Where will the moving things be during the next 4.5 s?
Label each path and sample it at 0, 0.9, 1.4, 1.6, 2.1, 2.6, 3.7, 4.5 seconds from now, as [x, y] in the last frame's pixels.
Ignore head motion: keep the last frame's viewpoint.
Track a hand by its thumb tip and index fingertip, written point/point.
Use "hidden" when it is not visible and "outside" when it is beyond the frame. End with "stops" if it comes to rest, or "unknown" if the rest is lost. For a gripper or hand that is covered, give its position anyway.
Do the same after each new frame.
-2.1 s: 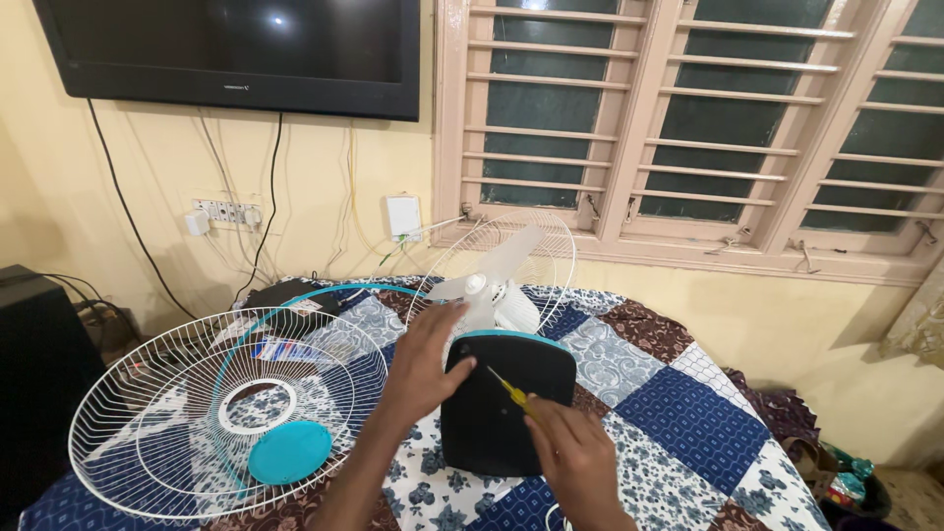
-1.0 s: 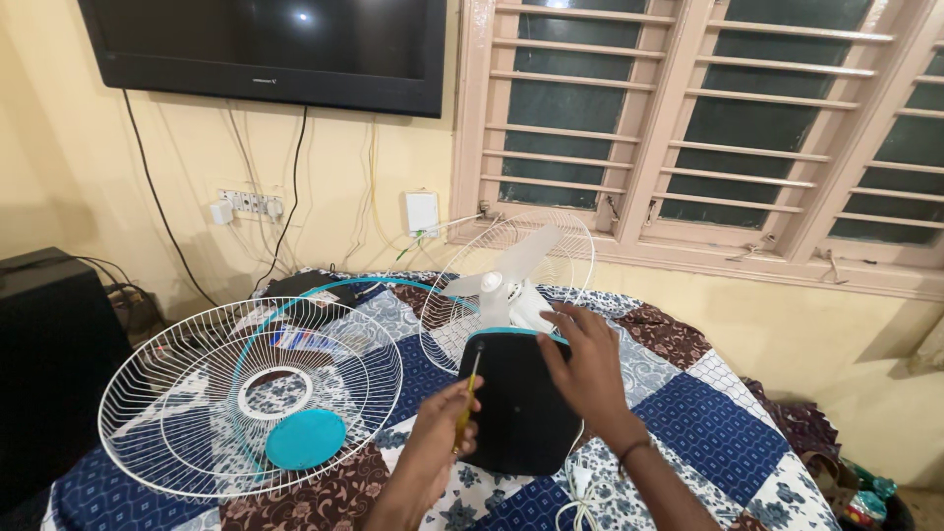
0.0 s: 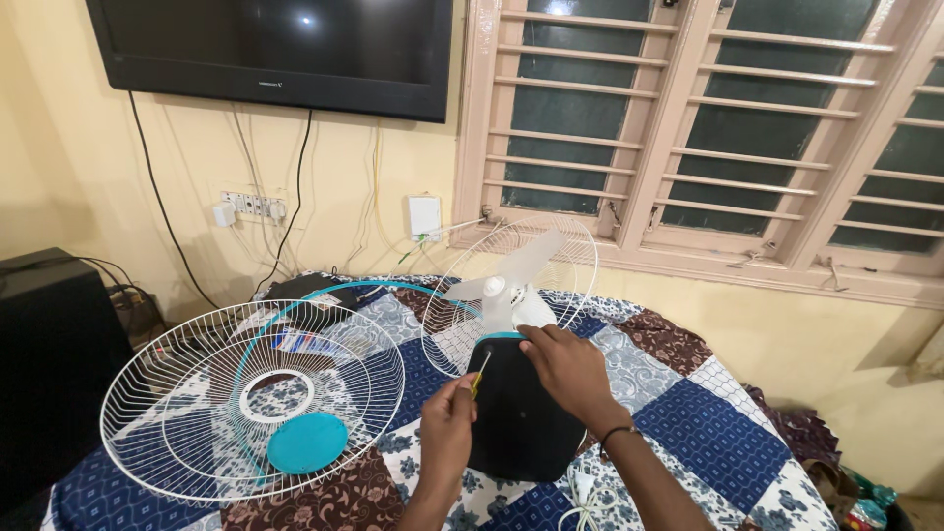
yellow-handled screwdriver: [475, 386] [476, 382] [476, 381] [476, 381] [477, 376] [481, 368] [477, 383] [479, 381]
left hand: [466, 384]/[480, 378] [470, 381]/[485, 374] [467, 386]/[482, 376] [466, 386]/[480, 375] [473, 379]/[477, 374] [474, 405]/[472, 363] [469, 394]/[485, 380] [472, 389]/[482, 371]
right hand: [525, 345]/[523, 331] [523, 346]/[522, 331] [522, 346]/[522, 331] [523, 347]/[522, 332] [523, 346]/[523, 332] [523, 346]/[523, 330] [535, 321]/[532, 313] [518, 351]/[519, 330]

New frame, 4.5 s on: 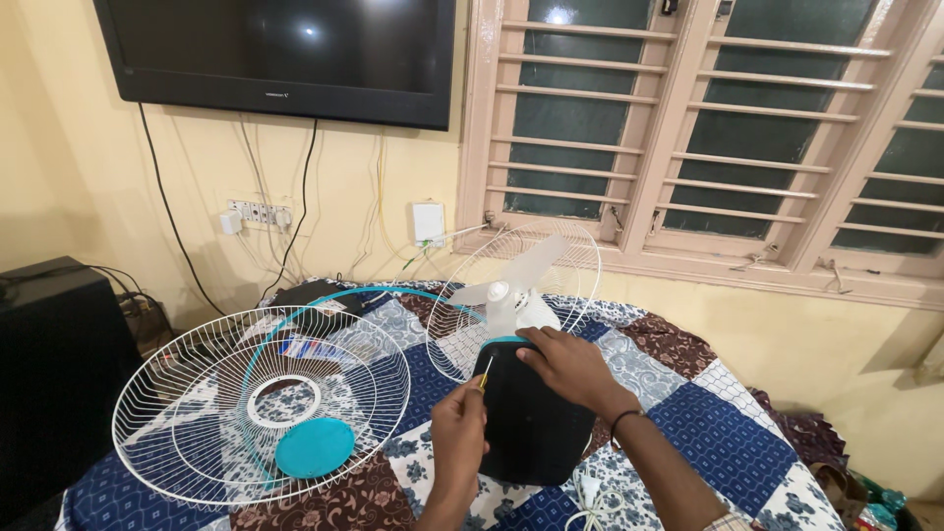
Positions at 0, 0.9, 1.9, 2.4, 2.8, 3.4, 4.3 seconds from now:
left hand: [476, 392]/[485, 374] [476, 390]/[494, 380] [478, 392]/[475, 366] [475, 392]/[490, 381] [473, 387]/[490, 380] [474, 386]/[490, 379] [481, 373]/[476, 390]

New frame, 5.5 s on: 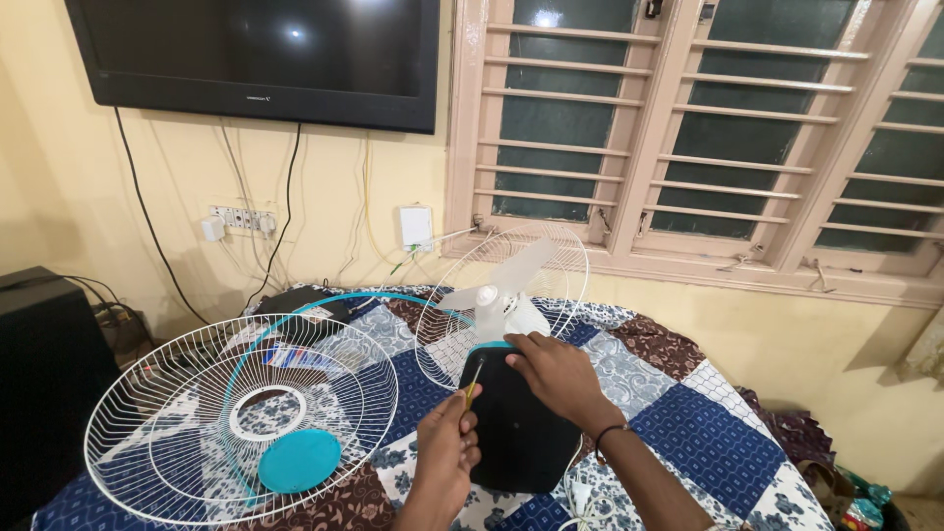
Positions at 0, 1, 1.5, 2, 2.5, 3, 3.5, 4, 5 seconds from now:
yellow-handled screwdriver: [470, 391] [472, 388] [473, 376] [474, 372] [470, 370] [459, 379] [471, 391] [471, 388] [471, 371]
left hand: [462, 398]/[479, 392] [465, 394]/[482, 390] [468, 379]/[471, 379] [477, 387]/[471, 387] [455, 406]/[460, 371] [459, 386]/[460, 374] [463, 393]/[482, 389] [464, 391]/[482, 385] [465, 377]/[468, 390]

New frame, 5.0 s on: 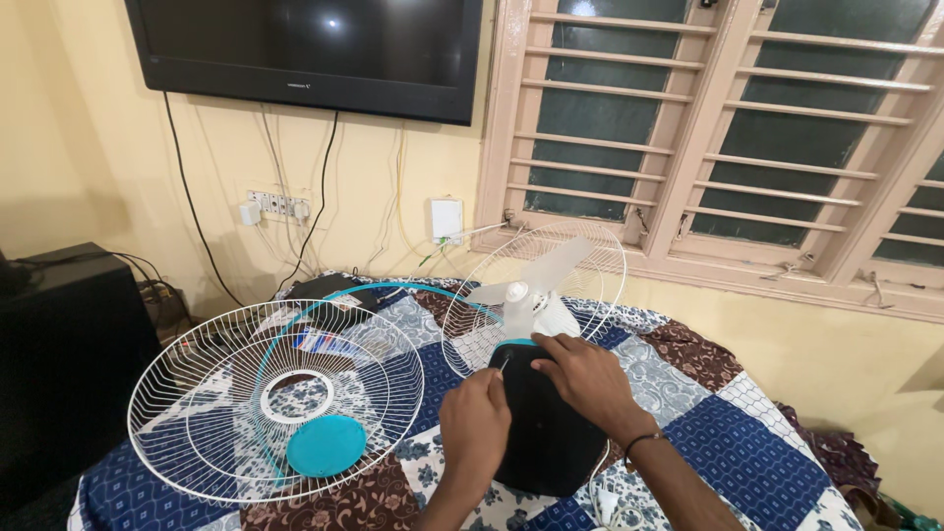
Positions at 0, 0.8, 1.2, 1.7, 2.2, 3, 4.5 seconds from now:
yellow-handled screwdriver: [501, 369] [496, 389] [511, 470] [577, 489] [588, 484] [611, 463] [542, 393]
left hand: [496, 374]/[498, 388] [499, 413]/[486, 386] [515, 478]/[519, 455] [576, 491]/[567, 478] [525, 398]/[516, 376] [533, 367]/[521, 349] [528, 379]/[520, 326]
right hand: [535, 365]/[537, 338] [534, 361]/[537, 334] [586, 431]/[590, 412] [593, 513]/[593, 492] [599, 513]/[596, 495] [614, 488]/[613, 476] [552, 415]/[548, 389]

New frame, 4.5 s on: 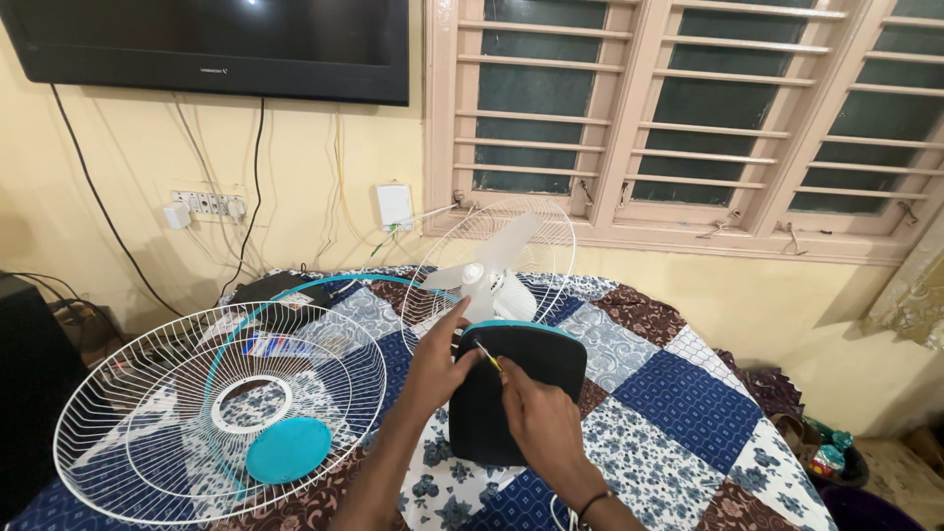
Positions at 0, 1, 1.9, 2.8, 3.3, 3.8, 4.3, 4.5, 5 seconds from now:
yellow-handled screwdriver: [496, 366] [481, 352] [517, 379] [483, 356] stops
left hand: [482, 354]/[470, 303] [491, 350]/[481, 319] [490, 354]/[477, 306] [493, 354]/[486, 317] stops
right hand: [507, 385]/[502, 361] [498, 385]/[488, 349] [526, 372]/[501, 372] [499, 387]/[488, 352] [496, 382]/[487, 349] [504, 389]/[488, 353] [497, 386]/[488, 354] [498, 395]/[487, 355] [494, 384]/[488, 354]

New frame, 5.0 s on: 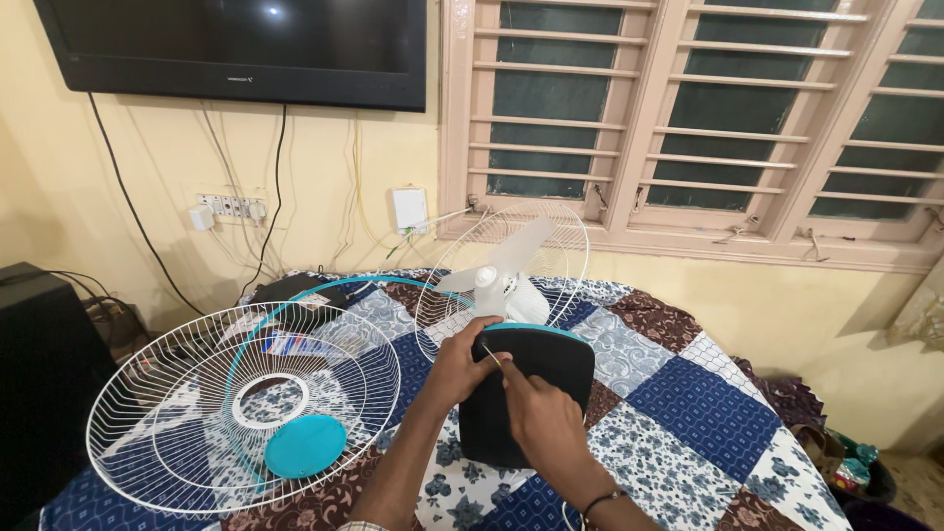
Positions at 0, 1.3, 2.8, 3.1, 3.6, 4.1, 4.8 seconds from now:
yellow-handled screwdriver: [499, 363] [542, 376] [492, 352] [499, 355] [500, 369] [538, 369] [503, 359]
left hand: [512, 359]/[500, 323] [505, 357]/[503, 321] [501, 346]/[496, 319] [504, 347]/[497, 319] [503, 346]/[497, 319] [504, 347]/[499, 321] [502, 346]/[485, 295]
right hand: [510, 387]/[505, 357] [550, 377]/[534, 378] [520, 383]/[500, 349] [508, 369]/[499, 349] [504, 373]/[488, 374] [530, 370]/[530, 354] [521, 392]/[510, 355]

